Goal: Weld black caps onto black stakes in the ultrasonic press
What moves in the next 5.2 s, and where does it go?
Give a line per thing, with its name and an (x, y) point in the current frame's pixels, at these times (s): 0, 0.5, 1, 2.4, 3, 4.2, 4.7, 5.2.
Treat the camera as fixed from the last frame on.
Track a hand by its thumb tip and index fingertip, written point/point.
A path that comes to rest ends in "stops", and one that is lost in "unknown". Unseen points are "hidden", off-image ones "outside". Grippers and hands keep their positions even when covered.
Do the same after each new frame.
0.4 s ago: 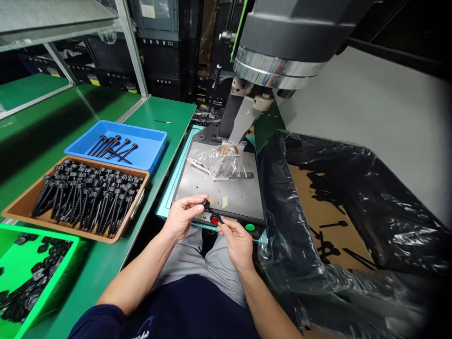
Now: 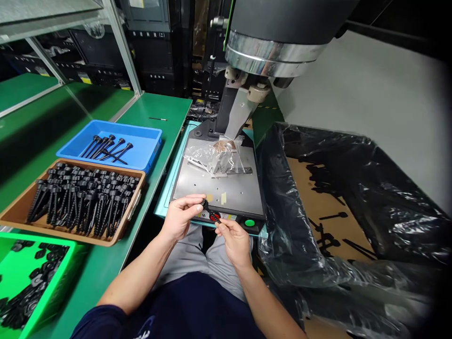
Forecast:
clear plastic film: (215, 157) (215, 157) (215, 157) (213, 150) (209, 139) (212, 144) (215, 148) (215, 151)
black cap: (205, 203) (204, 202) (208, 203) (227, 155) (227, 143) stops
black stake: (213, 216) (212, 215) (211, 218) (217, 174) (220, 159) stops
left hand: (203, 207)/(200, 201) (202, 205)/(199, 199) (207, 209)/(207, 201) (211, 150)/(198, 134) (211, 140)/(197, 125) (214, 143)/(200, 129) (216, 145)/(202, 132) (213, 146)/(203, 138)
right hand: (218, 223)/(218, 220) (218, 227)/(219, 222) (214, 229)/(212, 226) (229, 158)/(226, 150) (225, 146)/(227, 140) (231, 157)/(236, 144) (232, 162)/(236, 153) (228, 171)/(228, 165)

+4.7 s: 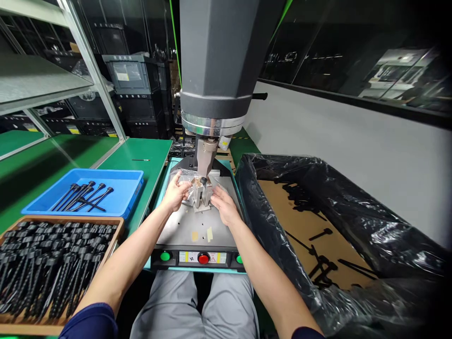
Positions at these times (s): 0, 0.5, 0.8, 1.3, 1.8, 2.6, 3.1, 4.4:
clear plastic film: (194, 186) (194, 188) (195, 189) (190, 185) (185, 186) (183, 186) (158, 172) outside
left hand: (193, 183)/(181, 171) (191, 184)/(182, 176) (188, 185)/(183, 180) (190, 179)/(190, 180) (172, 183)/(170, 172) (170, 168)/(166, 168) (142, 144)/(139, 137) (126, 238)/(142, 204)
right hand: (211, 196)/(214, 187) (209, 205)/(209, 199) (214, 206)/(214, 203) (208, 194)/(206, 187) (210, 194)/(208, 191) (210, 195)/(209, 192) (218, 194)/(218, 191) (175, 249)/(172, 252)

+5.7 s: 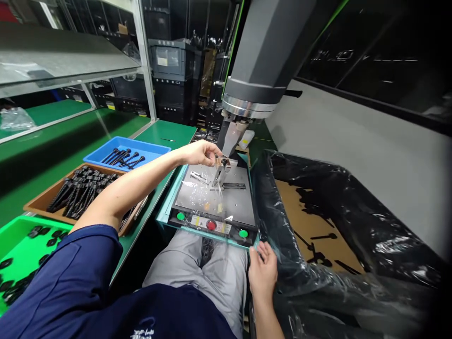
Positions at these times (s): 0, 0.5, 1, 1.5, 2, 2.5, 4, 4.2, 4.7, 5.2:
clear plastic film: (210, 200) (225, 198) (220, 188) (216, 187) (213, 181) (214, 184) stops
left hand: (215, 167)/(222, 158) (232, 179)/(240, 165) (211, 150)/(204, 146) (212, 157)/(204, 157) (210, 146)/(202, 150) (208, 148)/(204, 151) (172, 202)/(168, 197) (178, 216)/(173, 206) stops
right hand: (251, 244)/(260, 241) (242, 170)/(241, 173) (259, 170)/(255, 177) (244, 167)/(246, 172) (239, 156)/(242, 159) (238, 159)/(240, 162) (250, 228)/(259, 221) (245, 236)/(259, 228) stops

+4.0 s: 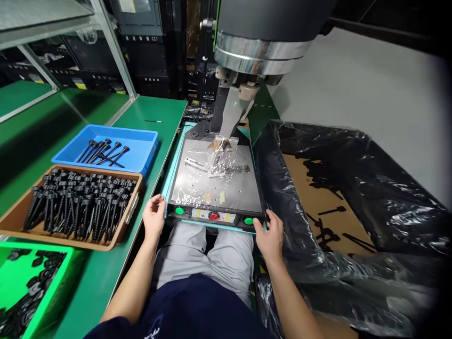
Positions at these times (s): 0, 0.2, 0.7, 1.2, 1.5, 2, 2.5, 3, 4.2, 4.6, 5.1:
clear plastic film: (208, 176) (208, 176) (208, 176) (208, 176) (208, 176) (208, 176) (210, 183) (205, 199) (199, 243) stops
black cap: (225, 144) (225, 144) (225, 144) (225, 144) (225, 144) (225, 144) (225, 144) (225, 144) (224, 143) (240, 157) (219, 192)
black stake: (220, 157) (220, 157) (220, 157) (220, 157) (220, 157) (220, 157) (220, 157) (220, 157) (219, 157) (230, 164) (209, 202)
left hand: (165, 200)/(161, 194) (175, 213)/(169, 202) (177, 209)/(169, 200) (177, 211)/(169, 200) (174, 208)/(169, 199) (181, 200)/(175, 190) (180, 202)/(177, 194) (172, 219)/(169, 211) (173, 228)/(171, 223) (169, 223)/(169, 218) (206, 211)/(207, 198)
right hand: (256, 218)/(265, 208) (250, 224)/(265, 213) (250, 220)/(265, 212) (250, 222)/(266, 212) (254, 221)/(265, 212) (238, 191)/(244, 183) (236, 196)/(241, 189) (233, 212)/(238, 205) (221, 144)/(220, 141) (229, 158)/(234, 153) (209, 198)/(217, 190)

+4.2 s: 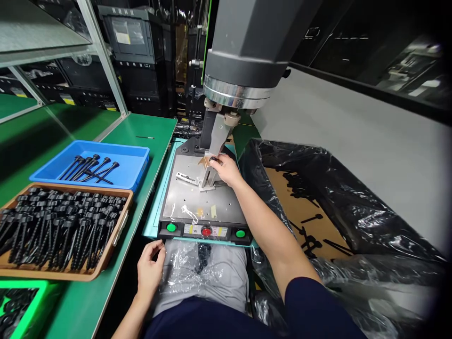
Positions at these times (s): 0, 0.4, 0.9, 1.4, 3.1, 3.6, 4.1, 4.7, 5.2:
black cap: (213, 159) (228, 172) (211, 206) (194, 215) hidden hidden hidden hidden hidden
black stake: (209, 172) (219, 179) (201, 217) (190, 224) hidden hidden hidden hidden hidden
black cap: hidden hidden hidden hidden hidden hidden (138, 227) (210, 221) (208, 221)
black stake: hidden hidden hidden hidden hidden hidden (298, 185) (223, 228) (220, 230)
left hand: (165, 248)/(162, 242) (161, 241)/(160, 236) (199, 226)/(200, 213) (189, 232)/(187, 234) (24, 305)/(22, 304) unknown
right hand: (211, 160)/(209, 158) (219, 174)/(223, 169) (202, 212)/(209, 204) (201, 214)/(196, 200) unknown

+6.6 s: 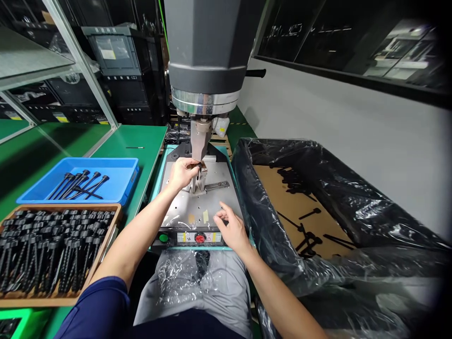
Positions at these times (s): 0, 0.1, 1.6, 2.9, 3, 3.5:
clear plastic film: (184, 266) (184, 266) (190, 261) (194, 196) stops
left hand: (199, 168)/(200, 165) (198, 168)/(200, 165) (167, 214)/(165, 217) (180, 156)/(176, 155) (180, 156)/(176, 156) (171, 155)/(170, 159)
right hand: (217, 217)/(219, 203) (218, 220)/(219, 205) (219, 215)/(219, 217) (222, 160)/(225, 162) (222, 160)/(224, 162) (229, 161)/(230, 164)

